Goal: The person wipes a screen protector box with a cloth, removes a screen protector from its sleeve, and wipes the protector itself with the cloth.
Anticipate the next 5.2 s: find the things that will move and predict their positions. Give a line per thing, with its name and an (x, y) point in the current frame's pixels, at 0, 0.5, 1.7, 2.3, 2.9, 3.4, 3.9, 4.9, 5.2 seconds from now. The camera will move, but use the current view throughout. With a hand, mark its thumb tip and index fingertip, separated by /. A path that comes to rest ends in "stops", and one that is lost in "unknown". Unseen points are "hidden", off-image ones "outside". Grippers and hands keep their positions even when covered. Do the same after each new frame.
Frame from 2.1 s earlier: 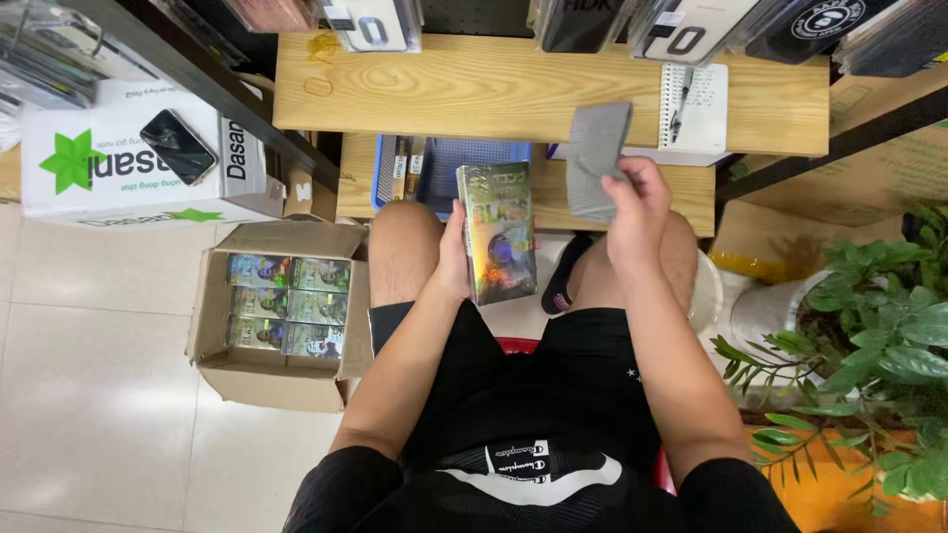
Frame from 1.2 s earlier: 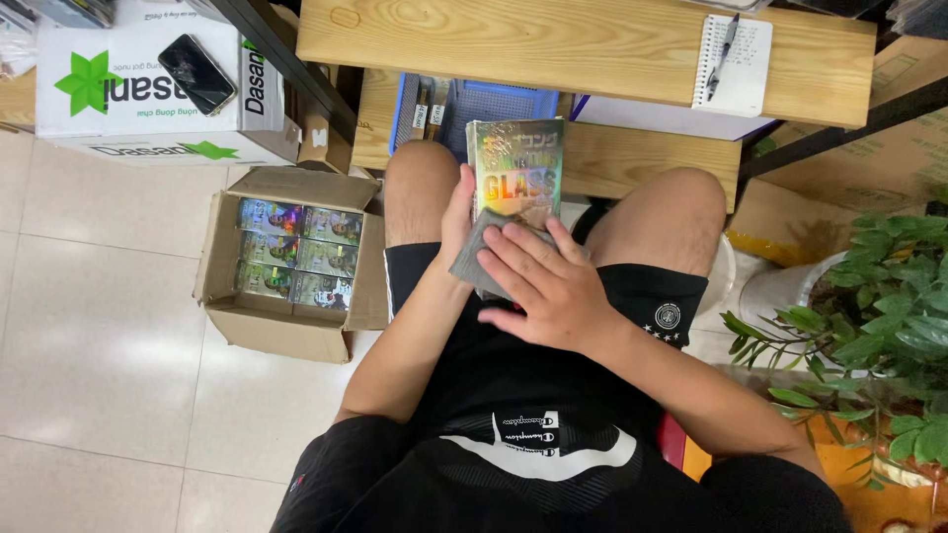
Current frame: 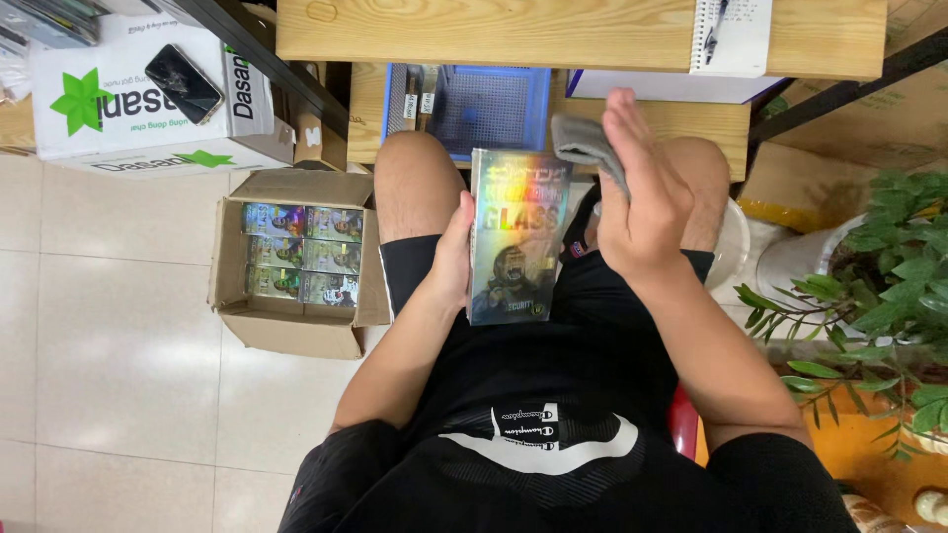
holographic screen protector box: (517, 237) (497, 199) (509, 208) (490, 202) (511, 218) (505, 216) (510, 235) (503, 227) (504, 212)
gray cloth: (590, 151) (480, 299) (495, 267) (552, 192) (487, 218) (608, 135) (511, 261) (539, 182) (492, 290)
left hand: (466, 197)/(534, 189) (440, 161)/(513, 165) (476, 183)/(490, 148) (443, 178)/(501, 163) (450, 184)/(525, 185) (475, 184)/(479, 153) (492, 199)/(513, 175) (474, 185)/(509, 189) (457, 171)/(519, 169)
right hand: (611, 153)/(611, 116) (489, 309)/(458, 301) (511, 275)/(478, 263) (566, 216)/(567, 176) (512, 220)/(470, 219) (622, 159)/(621, 123) (529, 277)/(498, 267) (551, 212)/(545, 175) (496, 324)/(471, 295)

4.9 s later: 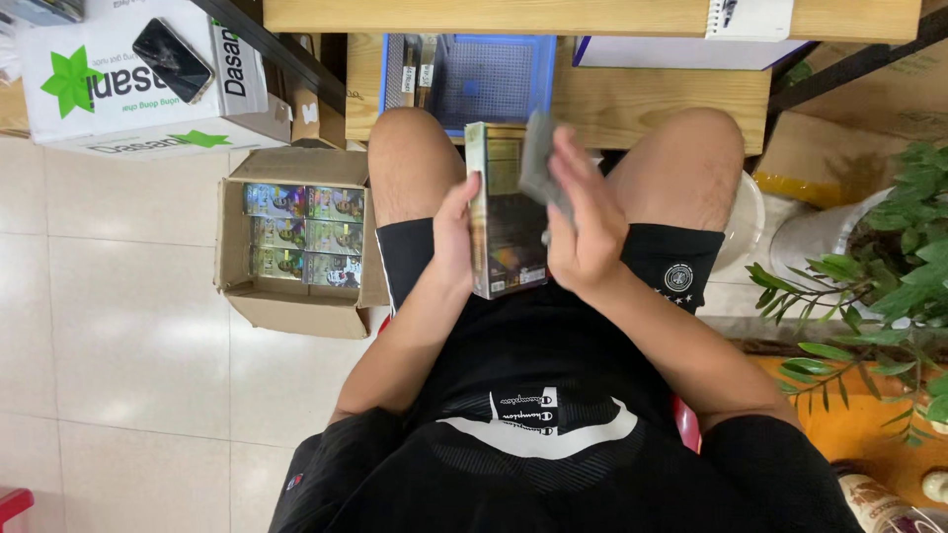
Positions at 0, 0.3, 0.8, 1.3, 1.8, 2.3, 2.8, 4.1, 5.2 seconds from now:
holographic screen protector box: (507, 210) (507, 196) (518, 219) (503, 190) (510, 215) (527, 246) (532, 292) (462, 170) (474, 158)
gray cloth: (542, 166) (489, 278) (511, 138) (486, 275) (511, 163) (533, 294) (562, 218) (586, 185) (565, 169)
left hand: (476, 166)/(513, 170) (457, 153)/(522, 150) (479, 183)/(516, 186) (454, 147)/(522, 143) (469, 179)/(512, 164) (537, 307)/(520, 207) (519, 335)/(527, 243) (388, 142)/(465, 128) (414, 132)/(468, 120)
right hand: (555, 198)/(549, 158) (498, 313)/(472, 284) (521, 163)/(509, 128) (493, 302)/(472, 279) (522, 192)/(501, 164) (554, 339)/(537, 309) (601, 275)/(570, 215) (608, 198)/(611, 155) (562, 203)/(561, 172)

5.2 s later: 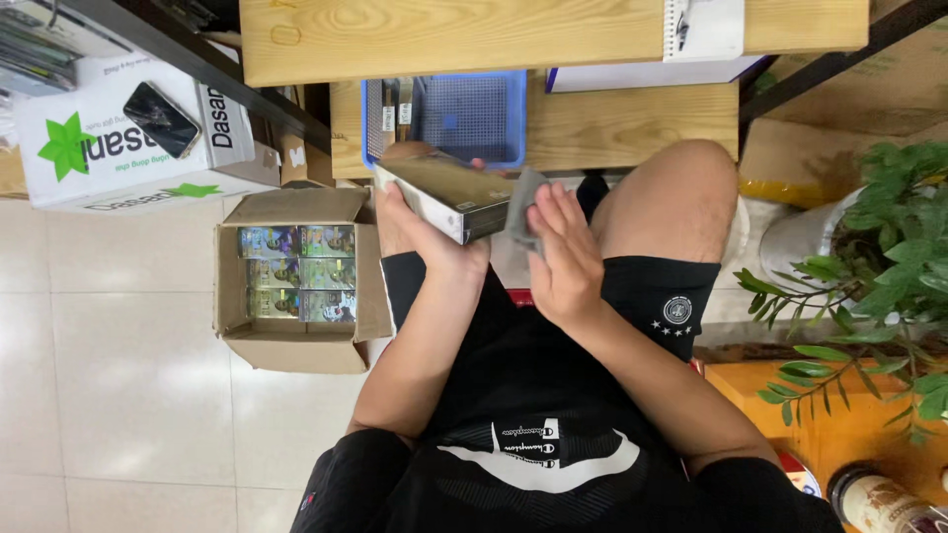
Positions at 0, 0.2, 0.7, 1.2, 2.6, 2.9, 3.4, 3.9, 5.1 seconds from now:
holographic screen protector box: (447, 197) (433, 173) (466, 228) (536, 226) (540, 228) (533, 222) (533, 221) (530, 212) (486, 192)
gray cloth: (524, 210) (598, 170) (583, 101) (614, 26) stops
left hand: (386, 179)/(439, 160) (361, 158)/(423, 138) (416, 202)/(477, 192) (555, 263)/(516, 164) (535, 269)/(526, 197) (526, 264)/(507, 192) (533, 252)/(509, 198) (526, 244)/(501, 201) (571, 207)/(569, 175)
right hand: (532, 236)/(527, 208) (617, 155)/(616, 142) (582, 108)/(610, 69) (577, 197)/(564, 175) (559, 254)/(549, 243) (574, 254)/(541, 249) (537, 253)/(545, 225) (554, 249)/(539, 219) (561, 175)/(538, 166)

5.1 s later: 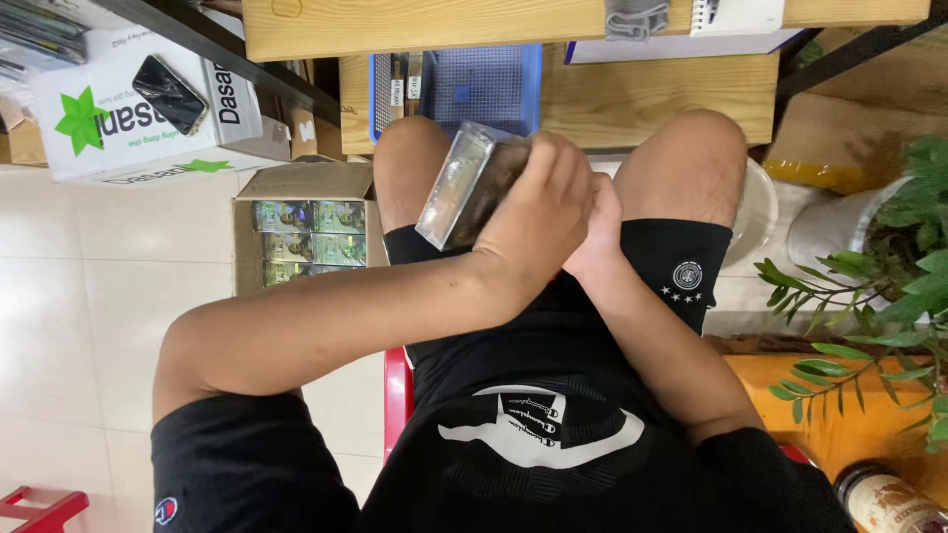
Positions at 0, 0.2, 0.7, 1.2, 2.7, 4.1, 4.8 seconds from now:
holographic screen protector box: (477, 190) (462, 174) (396, 118) outside (353, 17) stops
stack of white sleeved screen protectors: hidden (572, 180) (621, 125) (584, 158) (525, 163) (543, 148) (541, 149)
left hand: (571, 203)/(571, 168) (534, 168)/(549, 149) (421, 159)/(393, 113) outside (523, 195)/(530, 154) (515, 175)/(524, 147) (524, 170)/(529, 155)
right hand: (566, 165)/(543, 155) (576, 160)/(561, 143) (665, 108)/(668, 99) (618, 142)/(607, 136) (537, 172)/(548, 144) (570, 140)/(573, 152) (565, 147)/(566, 155)

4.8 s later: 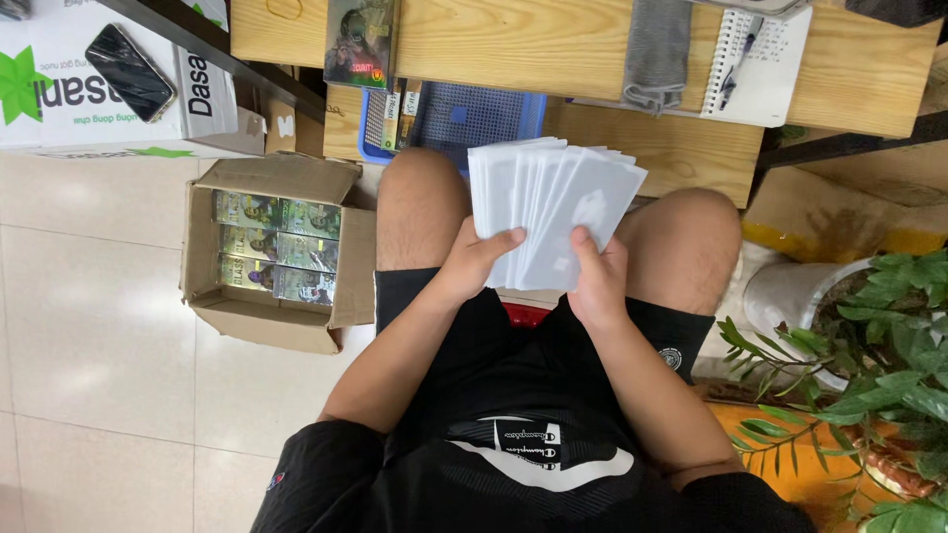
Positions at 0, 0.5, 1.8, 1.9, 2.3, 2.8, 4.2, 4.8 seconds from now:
stack of white sleeved screen protectors: (548, 213) (550, 211) (545, 206) (546, 189) (550, 19) (549, 6) (452, 5) (445, 15)
left hand: (528, 232)/(533, 214) (524, 234)/(533, 213) (533, 211)/(510, 174) (536, 207)/(496, 168) (537, 63)/outside (553, 61)/outside (449, 67)/(430, 52) (445, 70)/(433, 85)
right hand: (574, 218)/(573, 223) (581, 216)/(575, 221) (561, 212)/(555, 211) (561, 204)/(558, 202) (550, 63)/(563, 43) (532, 70)/(564, 33) (459, 55)/(465, 53) (468, 65)/(483, 73)

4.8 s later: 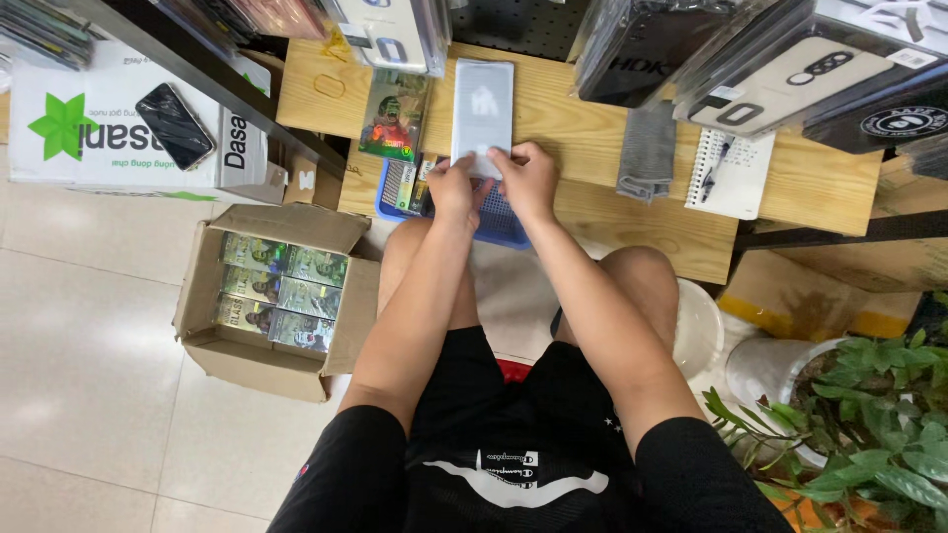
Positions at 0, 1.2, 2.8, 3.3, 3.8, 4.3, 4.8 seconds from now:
single white protector sleeve: hidden (556, 227) (525, 249) (543, 266) (542, 278) (539, 301) (547, 306)
left hand: (469, 152)/(456, 162) (459, 142)/(451, 155) (495, 214)/(558, 234) (505, 228)/(571, 248) (503, 250)/(580, 253) (496, 267)/(579, 277) (508, 279)/(590, 302)
right hand: (490, 150)/(501, 157) (566, 263)/(565, 264) unknown

